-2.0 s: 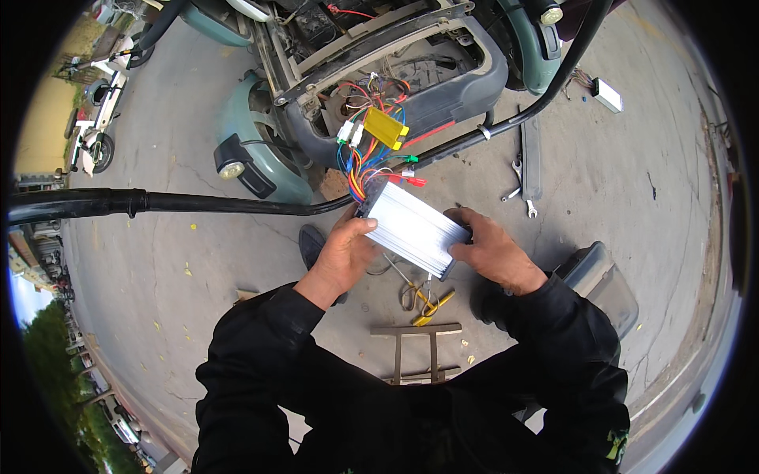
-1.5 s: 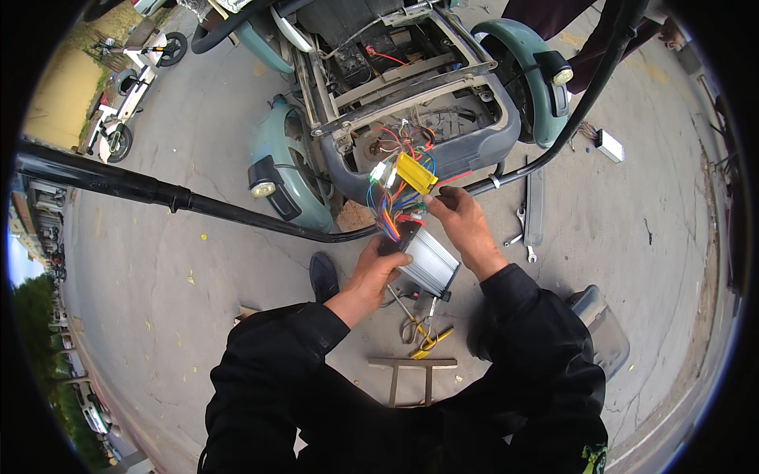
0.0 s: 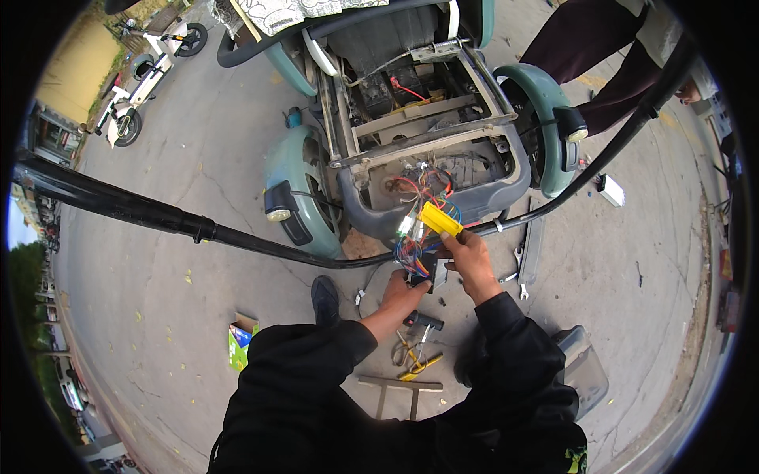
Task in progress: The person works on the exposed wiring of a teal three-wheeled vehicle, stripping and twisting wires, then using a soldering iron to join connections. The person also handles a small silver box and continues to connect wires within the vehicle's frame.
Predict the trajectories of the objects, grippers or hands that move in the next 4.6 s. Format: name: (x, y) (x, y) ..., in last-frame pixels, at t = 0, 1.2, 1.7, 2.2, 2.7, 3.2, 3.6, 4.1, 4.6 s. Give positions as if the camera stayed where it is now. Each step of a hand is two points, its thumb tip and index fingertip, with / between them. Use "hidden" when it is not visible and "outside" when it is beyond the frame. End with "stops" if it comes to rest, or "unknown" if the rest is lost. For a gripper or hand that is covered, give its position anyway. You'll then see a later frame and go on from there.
left hand: (424, 282)/(408, 268) (414, 223)/(417, 221) (405, 236)/(413, 233) (411, 236)/(413, 229) (413, 233)/(415, 222) (417, 235)/(419, 230) (414, 235)/(416, 232) (415, 236)/(416, 231) (402, 240)/(407, 235)
right hand: (443, 233)/(441, 237) (453, 232)/(450, 235) (445, 237)/(447, 245) (432, 229)/(431, 206) (421, 217)/(419, 208) (426, 167)/(432, 163) (441, 186)/(448, 176) (459, 154)/(465, 155) (421, 285)/(427, 274)

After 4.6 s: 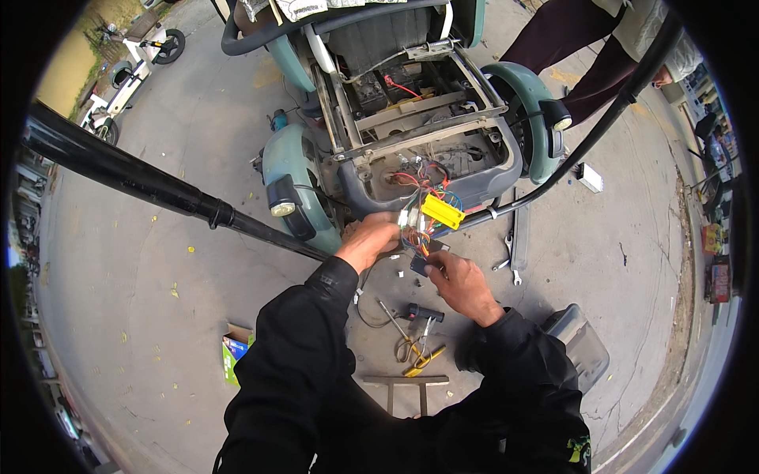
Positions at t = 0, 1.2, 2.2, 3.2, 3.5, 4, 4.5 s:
silver controller box: (427, 258) (432, 258) (431, 267) (438, 269) stops
left hand: (408, 229)/(412, 223) (403, 230)/(403, 228) (396, 228)/(386, 241) (419, 243)/(415, 240) (412, 242)/(411, 240) (408, 214)/(415, 218) (405, 218)/(397, 216)
right hand: (432, 270)/(435, 260) (442, 292)/(440, 288) (435, 263)/(430, 247) (420, 234)/(420, 222) (420, 229)/(420, 221) (423, 230)/(420, 221) (453, 222)/(464, 210)

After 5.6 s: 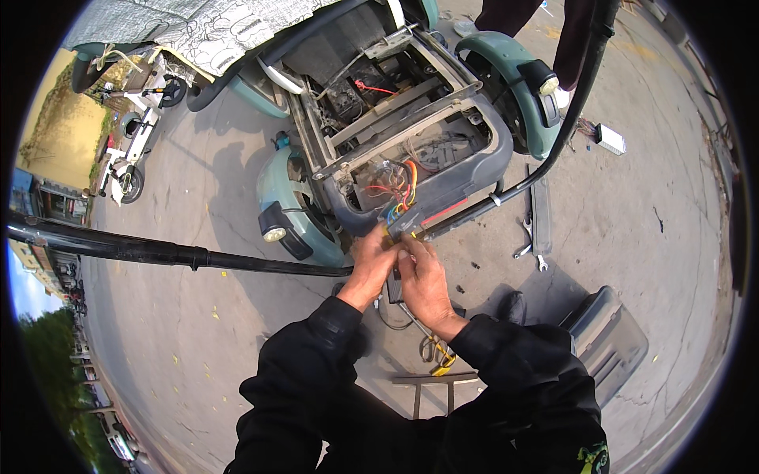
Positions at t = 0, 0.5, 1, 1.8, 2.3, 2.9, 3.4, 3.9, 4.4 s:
silver controller box: (395, 288) (395, 288) (395, 288) (395, 288) (479, 275) (446, 286) (402, 314) (395, 311) (387, 308)
yellow terminal block: (401, 237) (426, 213) (436, 205) stops
multicolored wire bundle with connectors: (395, 219) (413, 215) (432, 237) (421, 229) (418, 227) (413, 228) (422, 231) stops
left hand: (404, 245)/(406, 221) (458, 233)/(424, 203) (422, 229)/(420, 220) (435, 258)/(426, 246) (430, 247)/(434, 236) (406, 249)/(401, 242) (413, 253)/(415, 245) (416, 264)/(419, 255) (407, 255)/(412, 245)
right hand: (404, 252)/(407, 235) (439, 250)/(443, 221) (437, 222)/(436, 227) (493, 236)/(488, 233) (474, 231)/(469, 224) (467, 246)/(467, 235) (445, 267)/(442, 255) (419, 238)/(428, 241) (435, 242)/(438, 245)

